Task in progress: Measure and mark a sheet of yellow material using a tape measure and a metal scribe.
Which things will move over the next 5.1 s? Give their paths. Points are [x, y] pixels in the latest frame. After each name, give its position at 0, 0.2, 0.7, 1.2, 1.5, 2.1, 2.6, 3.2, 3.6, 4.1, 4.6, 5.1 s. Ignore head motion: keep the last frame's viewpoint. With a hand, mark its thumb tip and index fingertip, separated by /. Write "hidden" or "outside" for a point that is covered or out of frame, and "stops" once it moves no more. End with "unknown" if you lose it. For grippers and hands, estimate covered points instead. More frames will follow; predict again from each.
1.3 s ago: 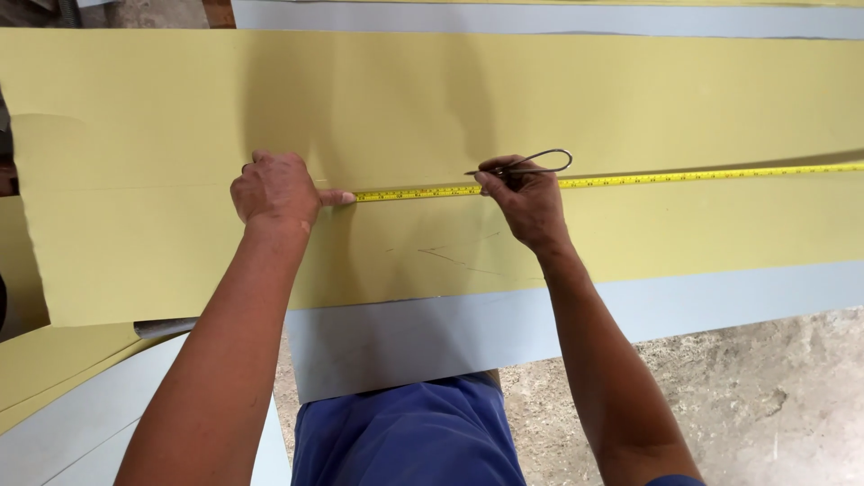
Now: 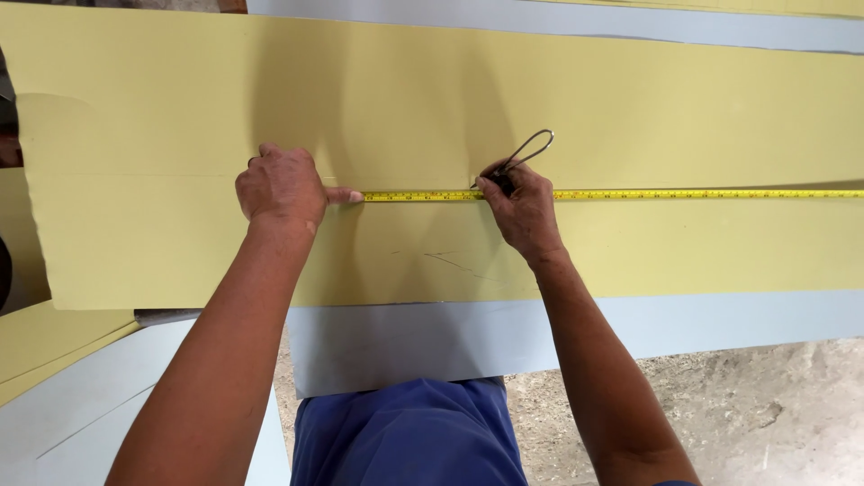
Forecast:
yellow tape measure: [581, 194] [580, 194] [568, 193] [564, 193] [565, 192] [559, 192] [553, 194] [547, 191] [550, 189] [540, 192] [510, 200] [492, 198]
metal scribe with loop handle: [514, 158] [513, 157] [477, 161] [478, 161] [478, 152] [469, 174] [446, 169] [448, 163] [462, 168] [461, 182] [462, 190] [414, 182]
left hand: [360, 207]/[293, 187] [361, 205]/[295, 187] [360, 200]/[296, 185] [361, 202]/[299, 184] [363, 202]/[302, 181] [362, 200]/[300, 171] [363, 197]/[310, 167] [364, 198]/[309, 171] [362, 198]/[303, 166] [340, 200]/[274, 168] [300, 207]/[235, 183] [300, 209]/[231, 181]
right hand: [479, 180]/[484, 182] [481, 176]/[484, 176] [443, 178]/[448, 178] [442, 179]/[448, 180] [444, 174]/[450, 173] [426, 182]/[435, 183] [403, 182]/[412, 184] [403, 181]/[412, 183] [407, 178]/[418, 178] [413, 186]/[423, 186] [413, 191]/[422, 191] [370, 189]/[379, 192]

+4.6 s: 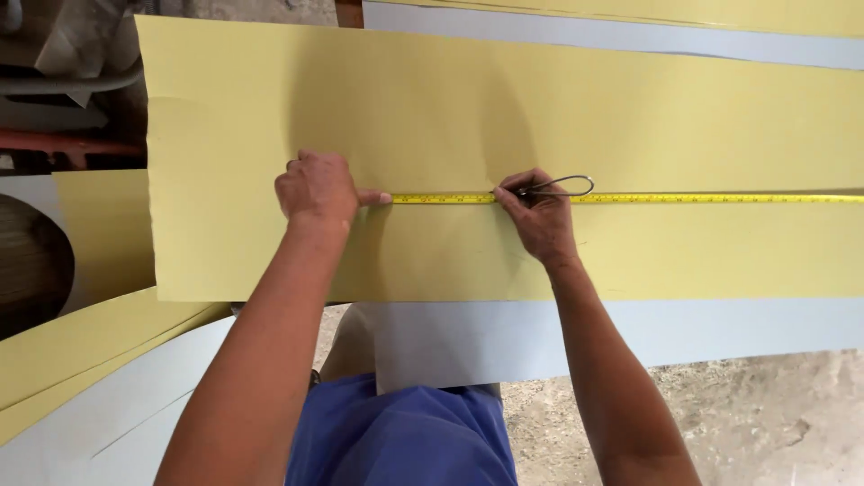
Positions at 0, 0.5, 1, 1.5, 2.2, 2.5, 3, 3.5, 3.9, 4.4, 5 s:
yellow tape measure: [594, 198] [578, 196] [580, 197] [579, 198] [582, 200] [583, 201] [578, 196] [577, 196] [576, 196] [591, 197] [638, 202]
metal scribe with loop handle: [545, 189] [501, 181] [498, 181] [504, 172] [496, 173] [497, 173] [466, 170] [463, 172] [466, 168] [495, 188] [522, 364]
right hand: [496, 190]/[505, 190] [458, 188]/[466, 190] [456, 188]/[464, 189] [457, 187]/[465, 190] [457, 184]/[467, 187] [458, 185]/[467, 188] [426, 184]/[436, 187] [423, 185]/[433, 188] [424, 186]/[435, 187] [440, 208]/[451, 209] [488, 370]/[493, 373]

